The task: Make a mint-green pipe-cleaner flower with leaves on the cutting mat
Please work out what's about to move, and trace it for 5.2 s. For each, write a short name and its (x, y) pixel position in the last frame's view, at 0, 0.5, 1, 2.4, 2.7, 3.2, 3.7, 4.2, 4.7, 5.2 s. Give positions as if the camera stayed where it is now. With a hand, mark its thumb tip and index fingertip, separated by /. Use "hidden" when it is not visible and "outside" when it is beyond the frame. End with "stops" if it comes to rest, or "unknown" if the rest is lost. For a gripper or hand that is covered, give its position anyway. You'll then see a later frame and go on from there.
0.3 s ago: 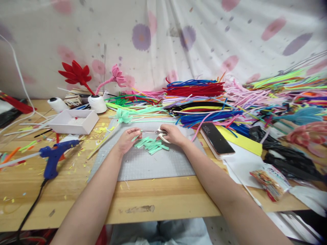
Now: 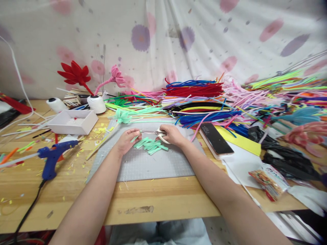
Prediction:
white-handled scissors: (157, 134) (157, 134) (158, 135) (164, 132) stops
mint pipe cleaner: hidden hidden hidden hidden hidden (144, 109) (144, 117) (147, 126) (145, 127) (144, 126)
left hand: (140, 133)/(141, 133) (140, 133)/(140, 133) (140, 135)/(139, 137) (140, 129)/(141, 126) (135, 129)/(137, 125) (133, 128)/(133, 122) (135, 128)/(137, 127) (143, 130)/(144, 129) (146, 137)/(147, 139) (146, 136)/(147, 137)
right hand: (157, 138)/(161, 135) (157, 137)/(161, 134) (156, 139)/(161, 135) (170, 125)/(167, 124) (164, 120)/(161, 119) (160, 109)/(157, 107) (153, 116)/(153, 120) (152, 120)/(153, 121) stops

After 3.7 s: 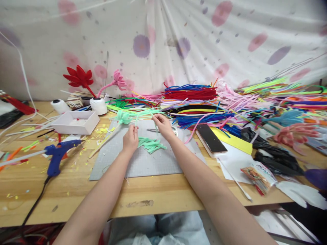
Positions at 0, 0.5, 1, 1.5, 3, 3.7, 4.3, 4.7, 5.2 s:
mint pipe cleaner: (145, 118) (147, 126) (145, 127) (144, 126) (154, 125) (154, 129) (145, 128) (138, 127) (134, 126)
left hand: (136, 129)/(138, 128) (143, 130)/(145, 129) (146, 137)/(147, 139) (146, 136)/(147, 137) (145, 138)/(148, 137) (146, 140)/(149, 138) (145, 134)/(145, 135) (138, 134)/(136, 131) (135, 129)/(133, 129)
right hand: (152, 117)/(153, 121) (152, 121)/(153, 122) (153, 121)/(154, 123) (152, 122)/(153, 124) (151, 125)/(149, 127) (160, 117)/(158, 120) (151, 124)/(149, 123) (170, 135)/(169, 131) (160, 119)/(152, 129)

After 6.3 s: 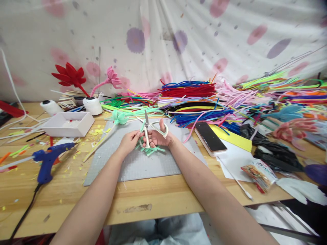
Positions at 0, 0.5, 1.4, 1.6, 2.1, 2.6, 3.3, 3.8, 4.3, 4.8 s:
white-handled scissors: (151, 129) (152, 127) (158, 127) (166, 123) (164, 124) (167, 124) stops
bunch of short mint pipe-cleaner pieces: (150, 149) (150, 149) (150, 149) (150, 149) (147, 138) (150, 130) (170, 117) (156, 124) (170, 115) (157, 128)
mint pipe cleaner: (141, 130) (143, 128) (133, 122) (141, 128) hidden hidden hidden hidden hidden hidden
left hand: (141, 134)/(143, 137) (140, 135)/(144, 134) (130, 130)/(132, 128) (138, 134)/(136, 128) (142, 142)/(147, 133) (141, 131)/(147, 124) (167, 137)/(170, 130) (149, 135)/(151, 129) (162, 136)/(156, 128) (130, 140)/(121, 133)
right hand: (156, 119)/(142, 135) (161, 118)/(143, 133) (160, 118)/(155, 134) (163, 128)/(165, 128) (171, 127)/(167, 122) (158, 129)/(156, 118) (166, 119)/(164, 119) (158, 129)/(157, 127) (164, 120)/(162, 123) (157, 132)/(155, 127)

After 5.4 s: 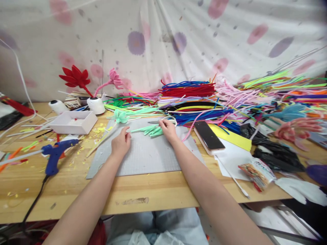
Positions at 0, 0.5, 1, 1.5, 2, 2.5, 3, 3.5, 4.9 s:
half-length mint pipe cleaner: hidden hidden hidden (136, 131) (143, 127) (146, 124) (146, 127) (147, 128) (150, 133)
left hand: (129, 135)/(130, 129) (127, 133)/(127, 124) (138, 131)/(138, 125) (130, 128)/(131, 126) (137, 129)/(138, 128) (141, 129)/(143, 128) (148, 134)/(150, 135) (150, 136)/(150, 138) (151, 141)/(152, 141)
right hand: (159, 121)/(159, 127) (159, 124)/(158, 124) (158, 128)/(154, 127) (156, 127)/(153, 125) (151, 129)/(147, 123) (153, 121)/(152, 124) (148, 127)/(150, 128) (149, 127)/(152, 129) (150, 126)/(147, 130)

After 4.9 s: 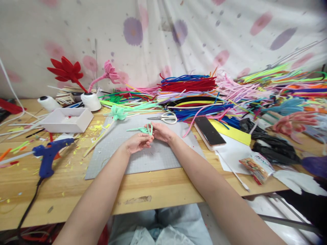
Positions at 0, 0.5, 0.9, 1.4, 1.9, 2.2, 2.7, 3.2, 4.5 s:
half-length mint pipe cleaner: (151, 129) (152, 130) (154, 126) (133, 129) hidden hidden hidden hidden hidden
half-length mint pipe cleaner: hidden hidden hidden (138, 120) (143, 120) (148, 122) (148, 124) (151, 124) (151, 127)
left hand: (152, 138)/(153, 138) (153, 137)/(154, 138) (148, 131)/(150, 133) (131, 127)/(132, 126) (141, 125)/(141, 124) (149, 128)/(149, 128) (150, 130)/(150, 129) (150, 132)/(151, 132) (151, 133)/(152, 131)
right hand: (150, 122)/(147, 127) (151, 122)/(150, 124) (156, 118)/(156, 120) (156, 122)/(156, 115) (149, 119)/(149, 121) (150, 116)/(151, 120) (149, 117)/(151, 121) (152, 116)/(148, 121) (149, 117)/(154, 121)

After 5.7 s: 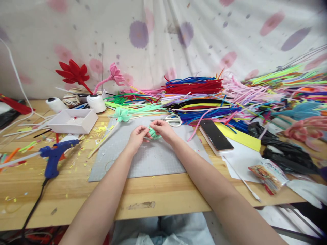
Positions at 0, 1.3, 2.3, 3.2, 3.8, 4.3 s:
half-length mint pipe cleaner: (151, 130) (132, 131) hidden hidden (129, 128) (129, 128)
long mint pipe cleaner: hidden hidden (146, 108) (153, 114) (144, 112) (148, 117)
left hand: (149, 129)/(149, 130) (149, 134)/(152, 128) (136, 126)/(137, 120) (135, 125)/(139, 127) (143, 129)/(146, 129) (147, 132)/(151, 131)
right hand: (150, 125)/(153, 127) (160, 125)/(158, 122) (159, 108)/(158, 108) (173, 119)/(174, 119) (149, 125)/(152, 128) (148, 127)/(151, 130)

